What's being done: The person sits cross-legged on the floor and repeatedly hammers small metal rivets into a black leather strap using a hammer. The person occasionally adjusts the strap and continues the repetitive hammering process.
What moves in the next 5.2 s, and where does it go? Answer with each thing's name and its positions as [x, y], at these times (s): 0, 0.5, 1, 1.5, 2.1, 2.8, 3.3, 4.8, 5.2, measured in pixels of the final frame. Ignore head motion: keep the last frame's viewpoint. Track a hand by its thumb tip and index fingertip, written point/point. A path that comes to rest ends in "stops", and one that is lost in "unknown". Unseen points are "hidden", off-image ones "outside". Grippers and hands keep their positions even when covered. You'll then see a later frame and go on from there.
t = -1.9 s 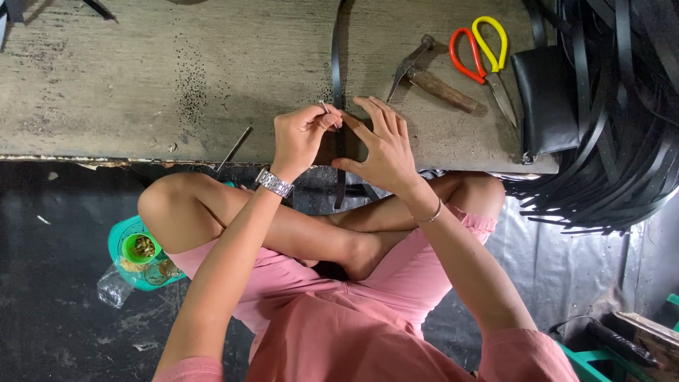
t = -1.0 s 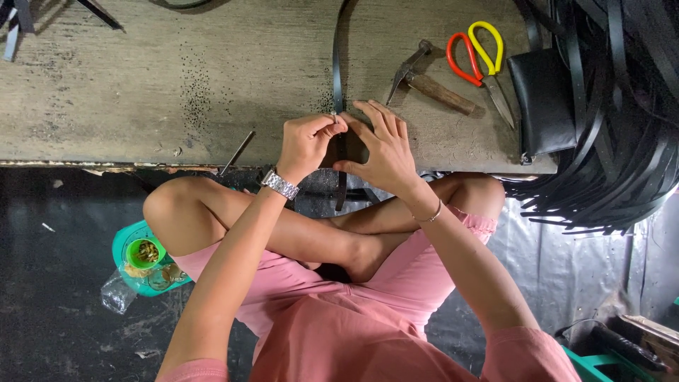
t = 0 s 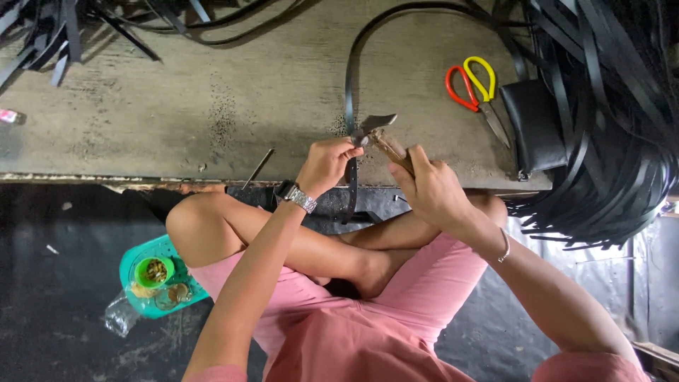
wooden-handled hammer: [388, 145] [394, 134] [407, 137] [418, 131] [432, 124] [432, 124] [432, 124] [424, 121] [394, 150]
thin silver metal punch: [355, 146] [356, 142] [355, 149] [357, 148] [355, 141] [340, 133] [348, 137] [357, 145] [360, 149]
left hand: [359, 150]/[355, 156] [362, 147]/[362, 156] [362, 150]/[360, 159] [364, 149]/[364, 158] [365, 147]/[361, 151] [346, 130]/[350, 130] [359, 138]/[359, 140] [359, 146]/[360, 155] [362, 150]/[359, 161]
right hand: [394, 172]/[411, 166] [397, 156]/[414, 152] [408, 166]/[432, 170] [416, 150]/[433, 158] [349, 162]/[348, 132] [348, 180]/[352, 140] [347, 182]/[353, 139] [418, 149]/[425, 154] [393, 171]/[409, 168]

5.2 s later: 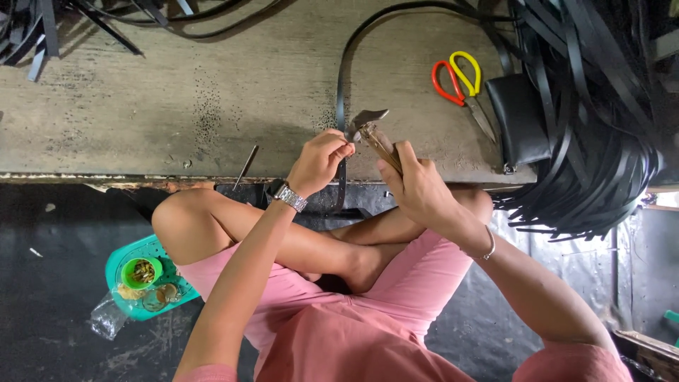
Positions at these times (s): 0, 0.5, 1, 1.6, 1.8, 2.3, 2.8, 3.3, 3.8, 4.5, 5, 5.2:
wooden-handled hammer: [380, 143] [419, 121] [418, 120] [422, 110] stops
thin silver metal punch: [348, 143] [345, 141] [346, 144] [346, 144] [347, 142] [327, 128] [331, 128] [334, 129] [339, 130] [344, 135] [344, 134] [336, 131]
left hand: [350, 144]/[347, 155] [352, 146]/[353, 155] [352, 147]/[352, 156] [351, 147]/[349, 156] [352, 147]/[351, 154] [320, 114]/[328, 122] [335, 127]/[339, 126] [343, 130]/[343, 132] [347, 132]/[349, 137] [348, 137]/[350, 144] [348, 135]/[350, 144] [342, 129]/[344, 139]
right hand: [380, 165]/[396, 162] [379, 163]/[395, 156] [412, 149]/[431, 149] [420, 126]/[441, 124] [400, 132]/[410, 110] [336, 166]/[345, 141] [337, 175]/[342, 136] [336, 174]/[346, 139] stops

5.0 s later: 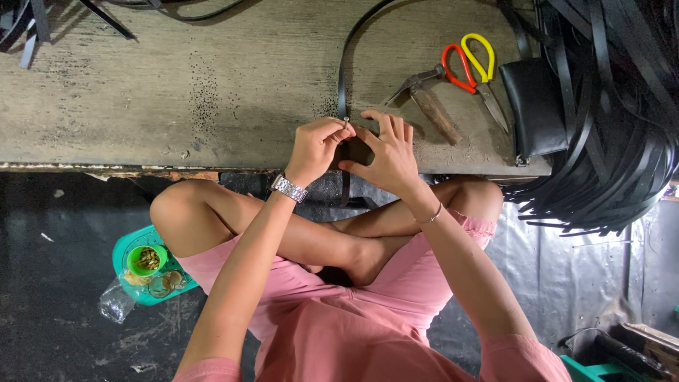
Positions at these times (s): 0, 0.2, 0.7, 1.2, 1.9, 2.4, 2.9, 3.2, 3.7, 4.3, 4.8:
wooden-handled hammer: [429, 105] [429, 105] [429, 105] [429, 105] [429, 105] [429, 105] [429, 105] [428, 105] [397, 126] [400, 120] [418, 112]
right hand: [340, 168]/[352, 131] [339, 168]/[350, 129] [338, 167]/[351, 129] [339, 168]/[352, 130] [338, 167]/[351, 130] [339, 167]/[352, 130] [417, 116]/[439, 95] [425, 121]/[441, 117] [401, 151]/[410, 153] [401, 139]/[409, 141] [413, 125]/[422, 108]

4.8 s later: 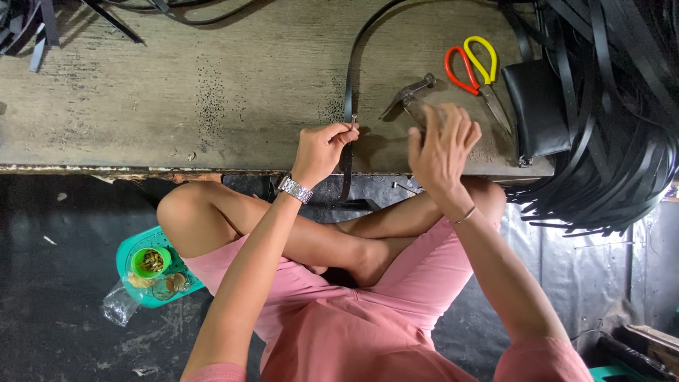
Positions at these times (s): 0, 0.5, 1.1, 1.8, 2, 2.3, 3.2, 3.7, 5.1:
wooden-handled hammer: [417, 109] [417, 109] [417, 109] [428, 107] [421, 102] [383, 136] [396, 129] [400, 155] [392, 168]
right hand: [416, 126]/[425, 109] [352, 161]/[365, 145] [354, 163]/[363, 144] [421, 121]/[438, 120] [417, 128]/[424, 128] [381, 160]/[401, 156] [391, 146]/[403, 156] [395, 172]/[409, 179] [389, 184]/[402, 187]

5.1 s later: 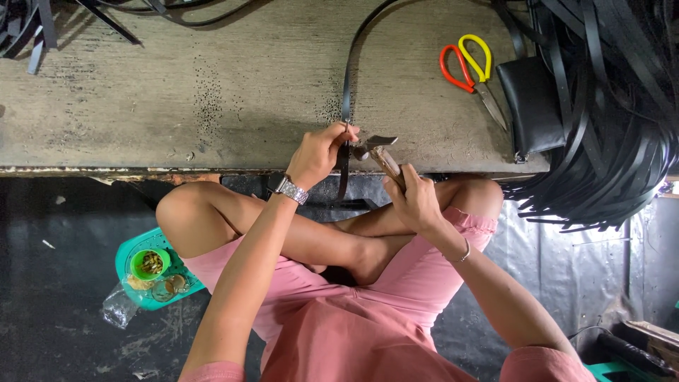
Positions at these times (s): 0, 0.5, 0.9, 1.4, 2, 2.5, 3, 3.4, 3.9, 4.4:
wooden-handled hammer: [389, 166] [382, 138] [431, 135] [397, 133] [396, 127] [434, 97] stops
thin silver metal punch: [347, 128] [350, 131] [350, 132] [352, 136] [354, 134] [352, 136] [317, 104] [330, 116] [334, 115] [337, 117]
left hand: [348, 134]/[351, 143] [350, 135]/[352, 143] [347, 136]/[352, 144] [344, 139]/[349, 145] [343, 141]/[349, 148] [353, 138]/[352, 139] [321, 103]/[322, 104] [336, 117]/[339, 116] [341, 118]/[342, 120] [345, 121]/[344, 124]
right hand: [386, 182]/[399, 185] [379, 159]/[397, 159] [411, 158]/[428, 158] [393, 165]/[398, 153] [388, 149]/[409, 151] [350, 153]/[361, 141] [340, 156]/[349, 126] [342, 165]/[350, 132] [341, 163]/[357, 134] [343, 164]/[358, 137]

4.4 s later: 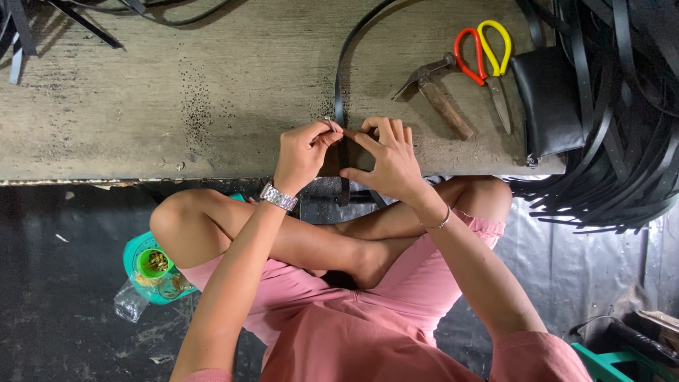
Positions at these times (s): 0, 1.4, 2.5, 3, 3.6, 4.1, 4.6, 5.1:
wooden-handled hammer: [439, 100] [385, 139] [392, 135] [433, 95] stops
thin silver metal punch: [332, 126] [349, 131] [347, 137] [351, 135] [262, 86] [265, 115] [262, 122] [262, 122]
black leather strap: [341, 55] [343, 51] [337, 57] [337, 55] [340, 53] [343, 58] [361, 51] [329, 65]
left hand: [341, 131]/[340, 134] [347, 143]/[342, 144] [349, 144]/[346, 155] [350, 145]/[346, 150] [266, 91]/[278, 100] [270, 119]/[253, 103] [353, 146]/[371, 142] [317, 69]/[334, 66]
right hand: [340, 176]/[356, 145] [385, 170]/[402, 161] [390, 165]/[415, 166] [407, 126]/[424, 105] [335, 157]/[338, 137] [332, 170]/[346, 163] [373, 184]/[353, 172] [395, 172]/[383, 174]

